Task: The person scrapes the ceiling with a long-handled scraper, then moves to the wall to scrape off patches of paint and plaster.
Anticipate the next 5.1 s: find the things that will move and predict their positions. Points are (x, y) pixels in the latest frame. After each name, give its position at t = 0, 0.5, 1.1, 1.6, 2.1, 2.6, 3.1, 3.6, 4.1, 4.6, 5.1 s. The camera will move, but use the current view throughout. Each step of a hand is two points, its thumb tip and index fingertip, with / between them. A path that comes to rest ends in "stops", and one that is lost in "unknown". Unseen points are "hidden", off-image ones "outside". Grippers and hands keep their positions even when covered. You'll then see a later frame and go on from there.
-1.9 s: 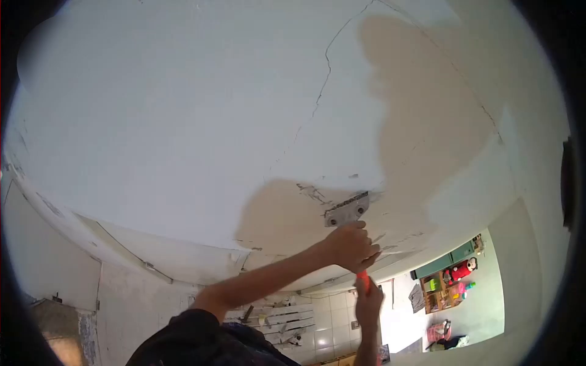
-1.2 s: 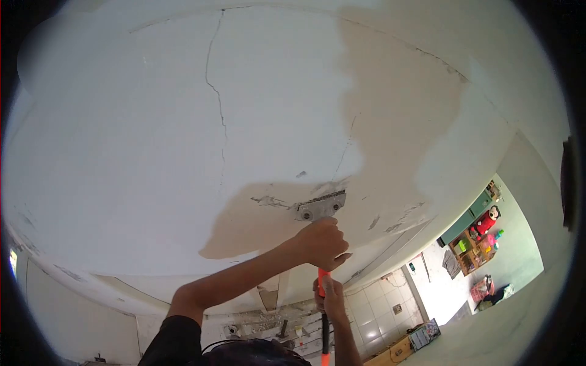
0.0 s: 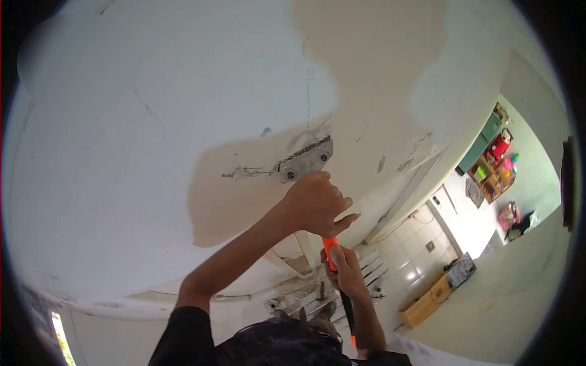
metal scraper with orange and black handle: (329, 241) (328, 237) (338, 225) (347, 225) (348, 224) (347, 230) (348, 229) (355, 225) (352, 212) (355, 205) (349, 218)
left hand: (352, 222)/(330, 214) (347, 216)/(326, 210) (367, 201)/(341, 192) (375, 207)/(351, 196) (376, 203)/(350, 192) (371, 209)/(347, 198) (371, 204)/(348, 192) (381, 203)/(356, 191) (383, 187)/(356, 175) (387, 184)/(360, 174) (378, 188)/(353, 179)
right hand: (336, 244)/(324, 260) (332, 239)/(320, 256) (342, 238)/(328, 251) (354, 234)/(337, 247) (352, 233)/(340, 247) (352, 236)/(338, 251) (355, 233)/(339, 249) (357, 229)/(345, 246) (354, 219)/(342, 234) (362, 213)/(346, 230) (354, 220)/(338, 235)

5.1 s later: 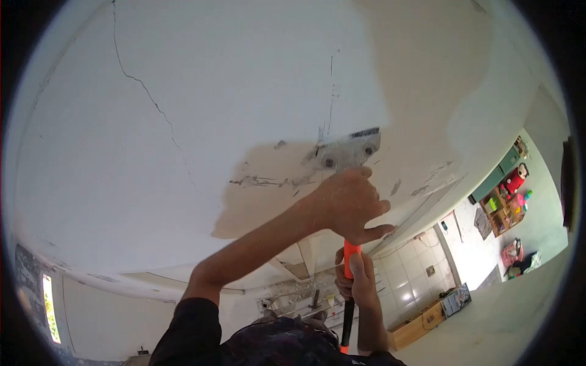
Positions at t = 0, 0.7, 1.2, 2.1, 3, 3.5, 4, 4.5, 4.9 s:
metal scraper with orange and black handle: (352, 245) (357, 242) (352, 250) (334, 241) (349, 201) (300, 280) (245, 294) (199, 282) (203, 283)
left hand: (386, 221)/(363, 208) (389, 224)/(367, 211) (384, 230)/(360, 218) (373, 217)/(349, 204) (395, 165)/(367, 154) (305, 263)/(298, 258) (242, 273)/(234, 272) (189, 259)/(185, 256) (196, 259)/(190, 255)
right hand: (356, 249)/(338, 259) (357, 252)/(341, 262) (352, 253)/(340, 265) (340, 246)/(323, 261) (355, 211)/(333, 231) (305, 287)/(305, 293) (257, 306)/(255, 300) (211, 303)/(213, 294) (213, 298)/(212, 290)

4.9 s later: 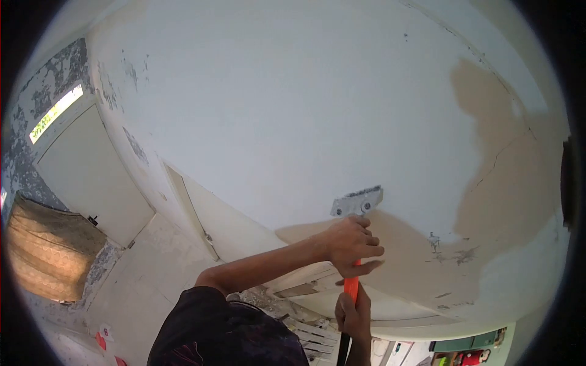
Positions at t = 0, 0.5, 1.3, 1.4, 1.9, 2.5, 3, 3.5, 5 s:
metal scraper with orange and black handle: (352, 279) (359, 286) (362, 289) (364, 289) (355, 284) (356, 261) (358, 292) (371, 287) (354, 287)
left hand: (375, 262)/(372, 255) (379, 264)/(373, 260) (387, 267)/(375, 264) (390, 268)/(379, 264) (377, 274)/(374, 259) (383, 259)/(378, 236) (380, 282)/(376, 270) (393, 270)/(385, 261) (376, 275)/(376, 263)
right hand: (345, 295)/(339, 286) (350, 300)/(348, 290) (354, 303)/(350, 293) (355, 303)/(351, 293) (345, 296)/(342, 290) (345, 268)/(338, 262) (352, 302)/(345, 295) (365, 304)/(359, 294) (344, 298)/(338, 291)

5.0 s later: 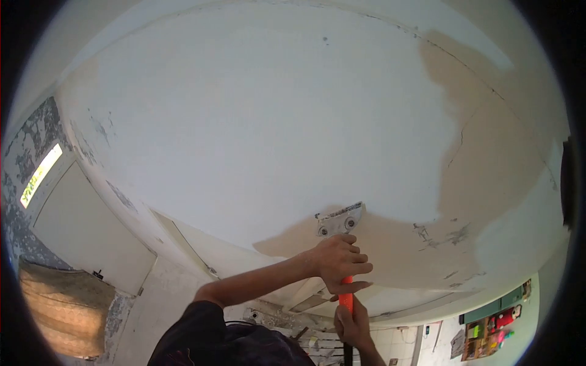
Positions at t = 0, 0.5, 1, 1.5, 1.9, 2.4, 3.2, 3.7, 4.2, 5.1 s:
metal scraper with orange and black handle: (346, 295) (344, 296) (336, 293) (343, 297) (335, 293) (334, 295) (338, 294) (348, 292) stops
left hand: (364, 279)/(361, 268) (362, 284)/(361, 271) (354, 285)/(355, 270) (365, 285)/(360, 271) (352, 286)/(352, 271) (354, 287)/(356, 272) (359, 283)/(358, 270) (363, 284)/(362, 271) (371, 275)/(369, 261) (364, 273)/(360, 266)
right hand: (339, 307)/(333, 301) (341, 305)/(332, 301) (329, 301)/(321, 298) (335, 306)/(329, 305) (327, 299)/(321, 299) (327, 301)/(321, 304) (332, 299)/(326, 302) (339, 298)/(334, 302) (341, 295)/(338, 300) (337, 293)/(334, 301)

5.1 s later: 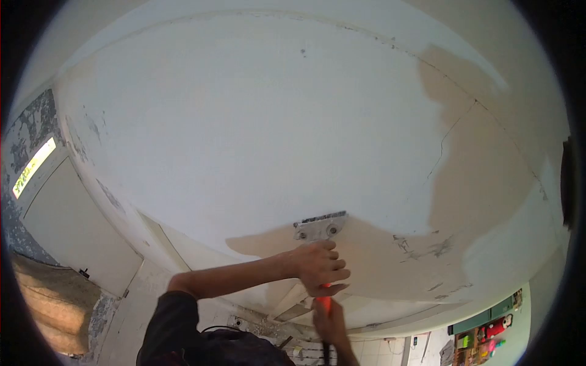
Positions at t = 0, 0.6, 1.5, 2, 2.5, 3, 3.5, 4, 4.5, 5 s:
metal scraper with orange and black handle: (325, 297) (305, 284) (329, 296) (308, 269) (289, 267) (290, 261) (287, 253) (288, 267) (279, 236) (266, 223)
left hand: (342, 282)/(338, 276) (318, 267)/(311, 258) (344, 281)/(338, 272) (322, 256)/(316, 242) (301, 248)/(297, 234) (302, 242)/(298, 228) (301, 229)/(295, 216) (305, 245)/(301, 232) (297, 213)/(283, 200) (286, 189)/(273, 175)
right hand: (316, 301)/(313, 310) (298, 295)/(295, 295) (325, 305)/(319, 294) (301, 279)/(298, 272) (295, 277)/(283, 266) (296, 273)/(284, 262) (295, 269)/(280, 257) (294, 276)/(280, 264) (288, 253)/(274, 239) (276, 241)/(262, 227)

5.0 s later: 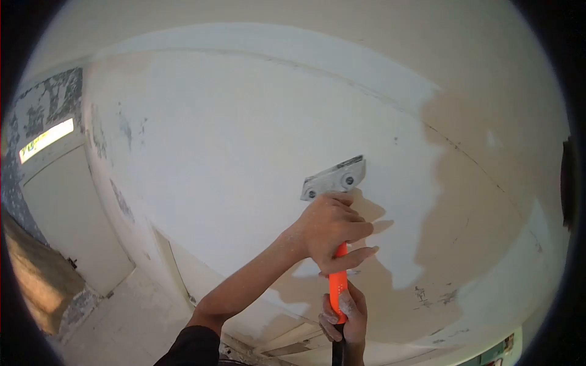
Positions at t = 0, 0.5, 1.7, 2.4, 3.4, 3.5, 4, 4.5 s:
metal scraper with orange and black handle: (338, 275) (329, 284) (311, 280) (287, 282) (261, 338) (256, 340) (255, 320) (258, 309)
left hand: (363, 250)/(354, 237) (352, 264)/(347, 251) (327, 259)/(328, 246) (297, 261)/(308, 244) (267, 325)/(261, 323) (261, 324)/(254, 325) (263, 299)/(253, 300) (266, 286)/(258, 288)
right hand: (347, 291)/(324, 276) (332, 298)/(314, 285) (320, 294)/(306, 283) (292, 291)/(282, 281) (264, 345)/(265, 335) (259, 344)/(259, 336) (258, 323)/(255, 319) (262, 310)/(259, 309)

